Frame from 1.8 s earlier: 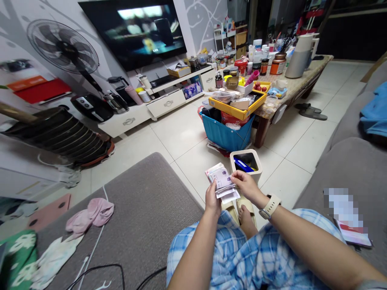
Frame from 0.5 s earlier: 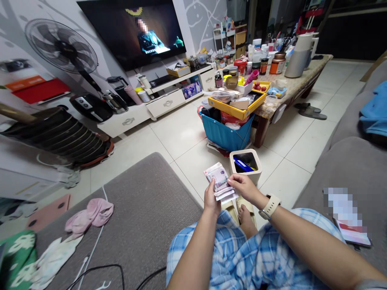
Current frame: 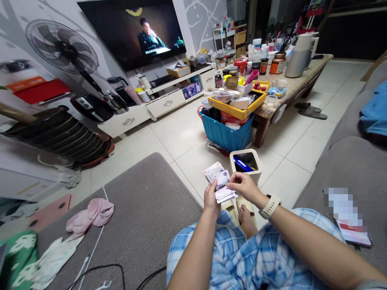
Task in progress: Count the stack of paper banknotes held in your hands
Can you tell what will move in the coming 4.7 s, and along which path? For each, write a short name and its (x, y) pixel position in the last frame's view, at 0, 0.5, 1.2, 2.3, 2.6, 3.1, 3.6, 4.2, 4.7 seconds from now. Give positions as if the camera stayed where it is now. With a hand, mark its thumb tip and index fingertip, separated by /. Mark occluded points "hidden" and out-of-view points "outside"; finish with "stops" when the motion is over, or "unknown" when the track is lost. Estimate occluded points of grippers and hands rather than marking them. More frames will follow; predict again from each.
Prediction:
right hand: (226, 185)/(231, 184) (231, 177)/(232, 180) (230, 177)/(232, 181) (230, 176)/(230, 185) (228, 182)/(230, 181) (231, 177)/(233, 180) (229, 178)/(231, 180) (228, 180)/(230, 183) (229, 182)/(230, 184)

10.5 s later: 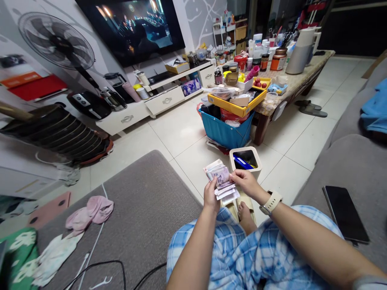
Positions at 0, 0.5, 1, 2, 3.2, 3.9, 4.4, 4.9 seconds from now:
right hand: (229, 176)/(232, 183) (230, 176)/(233, 178) (230, 176)/(231, 179) (228, 178)/(230, 181) (227, 182)/(224, 186) (227, 184)/(228, 188) (227, 182)/(234, 181) (230, 175)/(233, 180)

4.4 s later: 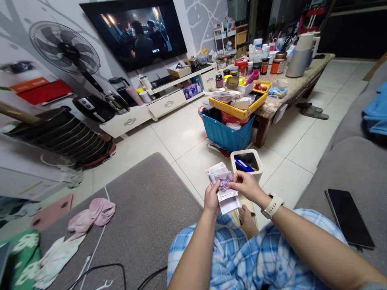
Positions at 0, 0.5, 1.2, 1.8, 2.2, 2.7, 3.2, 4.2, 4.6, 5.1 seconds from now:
right hand: (228, 184)/(235, 184) (232, 177)/(234, 183) (231, 179)/(231, 183) (230, 179)/(232, 187) (229, 183)/(234, 182) (232, 178)/(234, 181) (232, 177)/(232, 180) (231, 179)/(232, 182) (231, 178)/(232, 183) (230, 181)/(234, 176)

